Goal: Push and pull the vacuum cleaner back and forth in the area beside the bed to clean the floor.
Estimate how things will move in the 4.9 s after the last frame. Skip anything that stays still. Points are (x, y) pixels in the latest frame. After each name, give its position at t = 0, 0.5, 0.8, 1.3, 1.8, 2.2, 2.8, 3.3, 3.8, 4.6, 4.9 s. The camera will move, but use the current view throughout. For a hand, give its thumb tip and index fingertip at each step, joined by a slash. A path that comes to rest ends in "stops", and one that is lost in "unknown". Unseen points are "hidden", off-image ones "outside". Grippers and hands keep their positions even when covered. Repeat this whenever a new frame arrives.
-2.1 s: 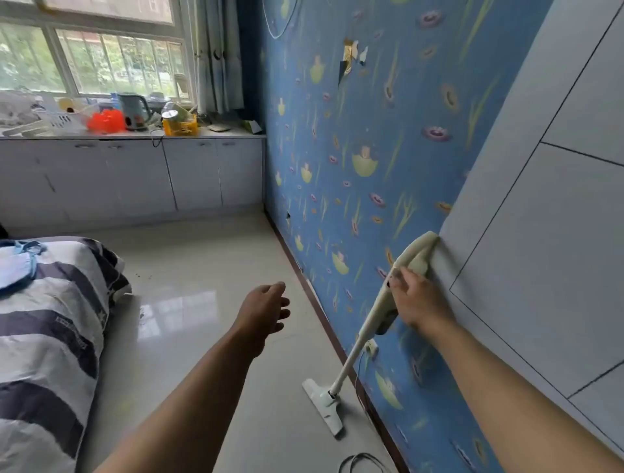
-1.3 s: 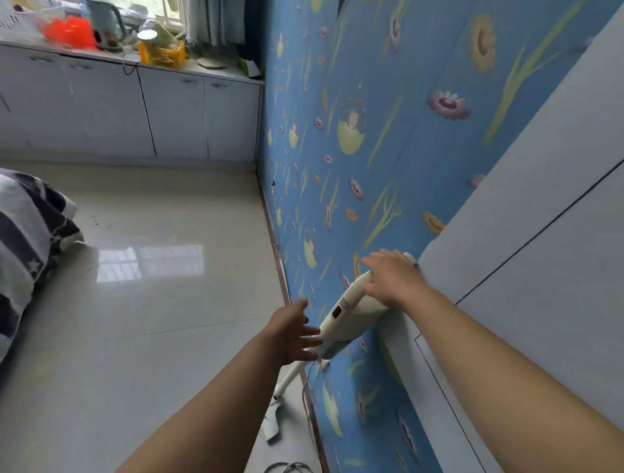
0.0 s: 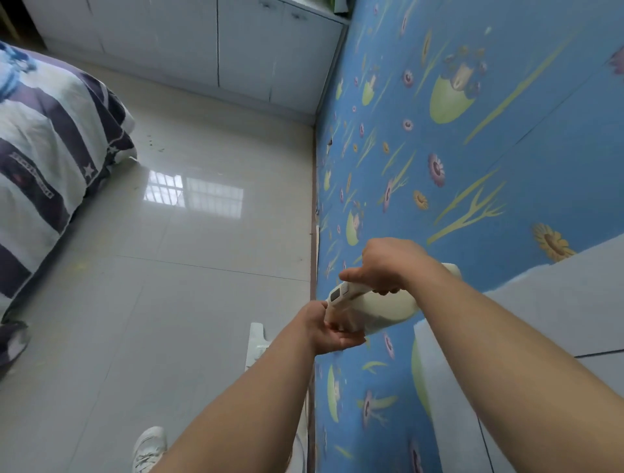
cream stick vacuum cleaner: (366, 308) (270, 292) (189, 282) (53, 285) outside outside outside outside outside hidden hidden
left hand: (337, 316)/(357, 319) (262, 284)/(280, 283) (168, 269)/(197, 270) outside/(55, 266) outside outside outside outside unknown
right hand: (340, 269)/(377, 286) (234, 250)/(269, 266) (132, 239)/(165, 257) outside outside outside outside outside unknown

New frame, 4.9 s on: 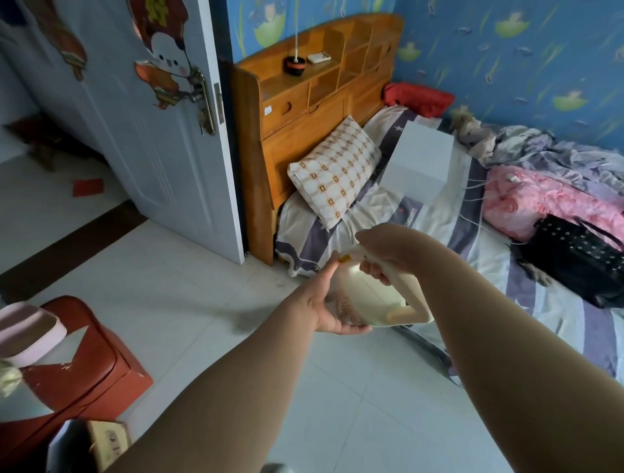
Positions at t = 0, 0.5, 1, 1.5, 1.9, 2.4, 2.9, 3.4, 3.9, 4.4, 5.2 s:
cream stick vacuum cleaner: (355, 290) (362, 282) (378, 283) (372, 284) (354, 280) (336, 277) (319, 274) (320, 265) (308, 257) (301, 255) (314, 279)
left hand: (348, 255)/(358, 291) (356, 252)/(358, 288) (375, 256)/(373, 289) (368, 258)/(366, 289) (352, 261)/(350, 287) (336, 259)/(332, 285) (319, 257)/(318, 284) (320, 248)/(315, 273) (310, 245)/(306, 267) (304, 244)/(304, 264) (315, 267)/(317, 288)
right hand: (353, 250)/(357, 262) (368, 240)/(369, 254) (384, 249)/(383, 257) (381, 254)/(376, 261) (361, 250)/(357, 255) (350, 249)/(340, 256) (330, 247)/(324, 252) (334, 237)/(327, 242) (324, 233)/(316, 232) (309, 226)/(306, 235) (314, 251)/(319, 268)

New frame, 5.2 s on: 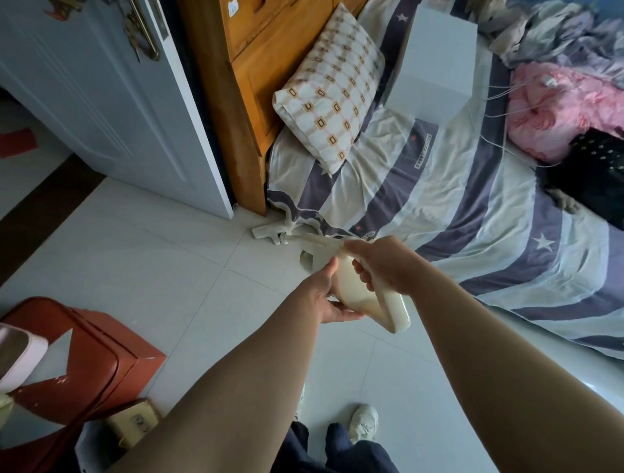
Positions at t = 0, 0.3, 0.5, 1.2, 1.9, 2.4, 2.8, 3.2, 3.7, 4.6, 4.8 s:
cream stick vacuum cleaner: (345, 278) (360, 292) (374, 309) (422, 367) (476, 418) (471, 388) (413, 328) (367, 284) (375, 275) (445, 331) (456, 344)
left hand: (343, 258)/(347, 283) (358, 273)/(359, 301) (369, 286)/(373, 319) (414, 343)/(415, 371) (462, 390)/(470, 415) (458, 361)/(458, 384) (403, 305)/(408, 333) (356, 266)/(363, 287) (367, 256)/(369, 278) (436, 307)/(429, 328) (446, 318)/(440, 339)
right hand: (344, 244)/(352, 267) (360, 261)/(368, 284) (372, 276)/(383, 301) (420, 338)/(432, 362) (478, 396)/(495, 417) (476, 367)/(494, 389) (413, 302)/(429, 324) (367, 256)/(382, 275) (377, 248)/(390, 266) (451, 306)/(464, 329) (462, 318)/(474, 340)

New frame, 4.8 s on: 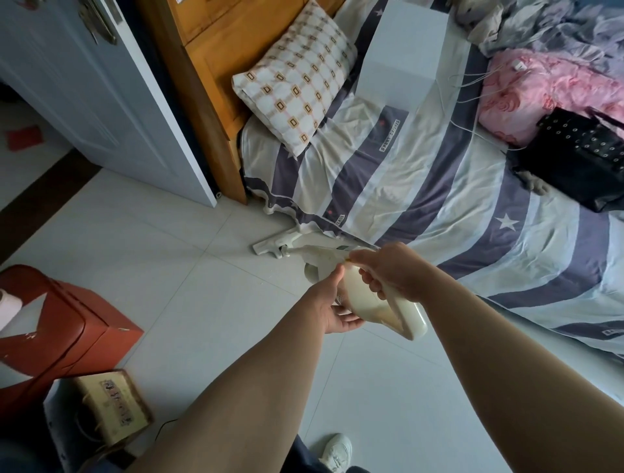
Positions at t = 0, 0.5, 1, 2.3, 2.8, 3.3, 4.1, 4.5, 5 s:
cream stick vacuum cleaner: (352, 286) (365, 312) (384, 341) (405, 312) (373, 273) (355, 273) (375, 318) (376, 315) (349, 257)
left hand: (348, 264)/(350, 288) (359, 288)/(361, 313) (373, 316)/(379, 340) (393, 295)/(409, 312) (367, 258)/(378, 278) (354, 258)/(360, 279) (378, 295)/(374, 317) (379, 296)/(374, 315) (363, 246)/(353, 265)
right hand: (349, 255)/(360, 277) (361, 283)/(374, 304) (378, 316)/(398, 338) (400, 291)/(427, 311) (369, 251)/(389, 267) (355, 246)/(370, 265) (380, 287)/(391, 316) (382, 284)/(391, 312) (363, 225)/(362, 250)

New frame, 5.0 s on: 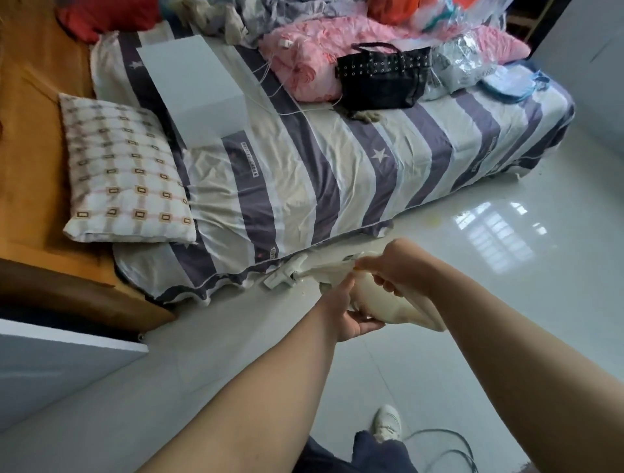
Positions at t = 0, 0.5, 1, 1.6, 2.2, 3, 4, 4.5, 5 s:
cream stick vacuum cleaner: (364, 291) (340, 298) (339, 339) (275, 341) (188, 356) outside outside outside outside
left hand: (359, 272)/(361, 290) (353, 272)/(347, 298) (344, 303)/(346, 332) (285, 312)/(303, 348) (211, 334)/(230, 370) (125, 442)/outside outside outside outside
right hand: (357, 261)/(377, 280) (334, 265)/(349, 286) (335, 301)/(344, 327) (281, 303)/(277, 331) (198, 319)/(179, 349) (108, 438)/outside outside outside outside

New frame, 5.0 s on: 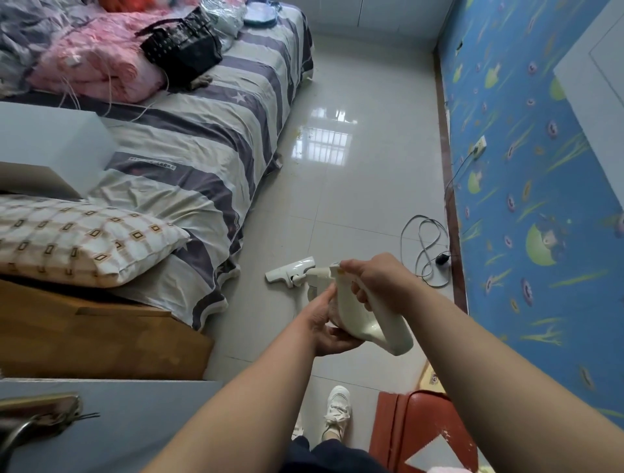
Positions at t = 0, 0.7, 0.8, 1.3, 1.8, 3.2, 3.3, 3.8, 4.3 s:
cream stick vacuum cleaner: (349, 302) (337, 265) (335, 261) (317, 224) (294, 207) (285, 162) (287, 157) (281, 140) (267, 121)
left hand: (354, 278)/(359, 313) (349, 249)/(349, 275) (348, 244)/(349, 270) (330, 208)/(333, 242) (297, 203)/(309, 225) (285, 160)/(299, 182) (287, 155)/(301, 177) (282, 140)/(296, 159) (272, 120)/(281, 139)
right hand: (342, 262)/(349, 286) (339, 229)/(334, 243) (336, 223)/(331, 241) (326, 191)/(322, 211) (304, 174)/(297, 194) (292, 131)/(287, 147) (293, 127)/(288, 142) (288, 111)/(283, 124) (274, 94)/(268, 107)

